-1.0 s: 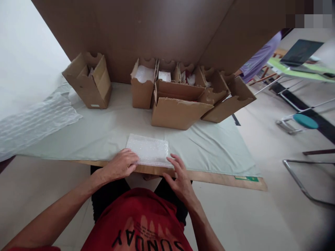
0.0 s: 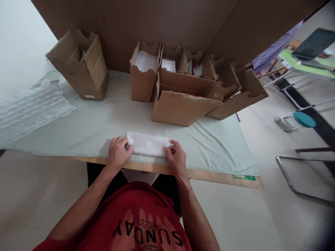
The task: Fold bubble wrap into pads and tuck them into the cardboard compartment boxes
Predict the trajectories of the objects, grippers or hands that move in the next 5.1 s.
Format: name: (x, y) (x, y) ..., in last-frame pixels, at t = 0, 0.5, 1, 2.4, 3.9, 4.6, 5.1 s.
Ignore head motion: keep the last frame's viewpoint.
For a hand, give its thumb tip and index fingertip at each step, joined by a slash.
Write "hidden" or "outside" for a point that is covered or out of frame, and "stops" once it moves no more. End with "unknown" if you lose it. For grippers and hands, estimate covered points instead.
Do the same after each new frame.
bubble wrap sheet: (149, 145) (150, 145) (151, 148) (152, 157) (161, 149) (227, 82) (184, 90)
left hand: (129, 145)/(128, 148) (145, 148)/(151, 140) (149, 151)/(151, 140) (147, 150)/(149, 148) (156, 151)/(156, 149) (170, 108)/(169, 90) (163, 113)/(172, 110)
right hand: (166, 147)/(169, 141) (166, 147)/(170, 138) (153, 153)/(152, 142) (153, 153)/(152, 150) (162, 153)/(163, 147) (226, 87)/(227, 82) (191, 83)/(189, 85)

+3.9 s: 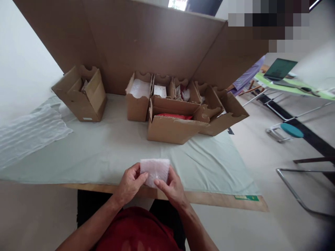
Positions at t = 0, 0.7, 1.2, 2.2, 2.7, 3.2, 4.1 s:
bubble wrap sheet: (154, 172) (207, 111) (173, 114) (157, 121) (157, 116) (157, 116) (140, 139)
cardboard box with bright red packets: (175, 122) (175, 122) (177, 125) (174, 121) (179, 119) (177, 122) (162, 141)
left hand: (150, 173)/(150, 171) (161, 132)/(159, 116) (155, 135)/(163, 132) (154, 129)/(161, 127) (152, 129)/(148, 116) unknown
right hand: (156, 177)/(156, 169) (207, 115)/(207, 111) (178, 108)/(177, 109) (159, 118)/(158, 119) (216, 138)/(214, 139) (188, 136)/(195, 125) (174, 155)/(177, 147)

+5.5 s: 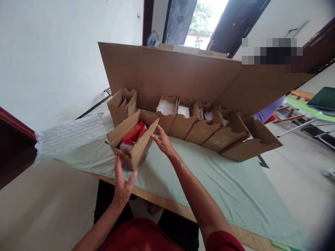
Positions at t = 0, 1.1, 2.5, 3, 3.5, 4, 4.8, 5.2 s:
cardboard box with bright red packets: (133, 139) (140, 120) (149, 111) stops
cardboard box with patterned snack packets: (122, 105) (122, 105) (122, 105) (122, 105) (122, 105) (122, 105) (122, 111) (122, 130)
right hand: (150, 135)/(152, 124) (155, 160)/(153, 155) (164, 149)/(162, 143) (169, 121)/(171, 109) (166, 119)/(165, 119) (183, 118)/(186, 111) (182, 134)/(179, 127) (173, 154)/(170, 152)

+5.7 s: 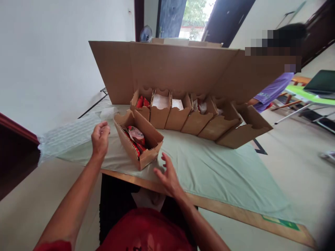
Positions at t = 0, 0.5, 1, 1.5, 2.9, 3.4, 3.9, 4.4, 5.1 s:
cardboard box with patterned snack packets: (138, 139) (161, 136) (174, 131) (177, 133) (171, 131) (171, 131) (172, 130) (171, 131) (173, 128)
bubble wrap sheet: (108, 113) (108, 113) (108, 113) (110, 109) (138, 180) (168, 167) (167, 162) (167, 162) (164, 166)
left hand: (106, 127)/(106, 124) (133, 136)/(139, 133) (124, 128)/(124, 123) (111, 113)/(107, 107) (133, 160)/(131, 158) (143, 149)/(143, 145) (152, 127)/(153, 123) (155, 142)/(152, 131) (146, 163)/(148, 163)
right hand: (155, 168)/(161, 153) (163, 158)/(176, 146) (177, 155)/(181, 150) (177, 154)/(181, 152) (148, 179)/(150, 153) (191, 166)/(192, 166) unknown

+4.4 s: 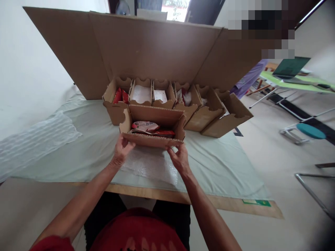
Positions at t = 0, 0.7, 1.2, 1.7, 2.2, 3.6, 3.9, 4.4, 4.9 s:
bubble wrap sheet: (151, 165) (149, 167) (155, 167) (152, 170) stops
left hand: (135, 142)/(131, 130) (130, 165)/(132, 164) (150, 176)/(153, 176) (146, 167)/(150, 165) (139, 175)/(143, 160) (137, 171)/(138, 156) (140, 171)/(141, 153) (129, 188)/(133, 170) (133, 195)/(140, 178)
right hand: (167, 145)/(171, 134) (166, 175)/(162, 172) (174, 150)/(174, 154) (162, 166)/(156, 160) (183, 168)/(183, 162) (162, 173)/(162, 161) (170, 169)/(170, 157) (184, 189)/(180, 180) (180, 188)/(175, 188)

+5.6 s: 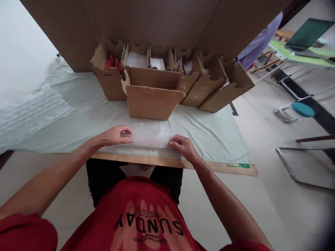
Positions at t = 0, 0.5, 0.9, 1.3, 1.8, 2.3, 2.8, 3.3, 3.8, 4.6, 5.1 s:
bubble wrap sheet: (150, 135) (147, 131) (148, 133) (146, 137) (143, 138) (144, 139) (144, 138) (145, 138) (139, 153) (144, 145) (143, 140)
left hand: (133, 141)/(131, 139) (127, 136)/(128, 133) (128, 137)/(126, 138) (123, 142)/(121, 143) (122, 141)/(117, 130) (150, 149)/(151, 138) (132, 145)/(135, 140) (125, 137)/(122, 137) (134, 166)/(132, 166) (130, 166)/(134, 147) (137, 147)/(137, 147)
right hand: (169, 142)/(169, 144) (170, 139)/(170, 142) (170, 139)/(171, 141) (169, 140)/(170, 135) (169, 140)/(172, 131) (166, 141)/(169, 132) (164, 148)/(161, 141) (170, 138)/(169, 136) (155, 129)/(152, 121) (149, 159)/(144, 159) (154, 147)/(153, 143)

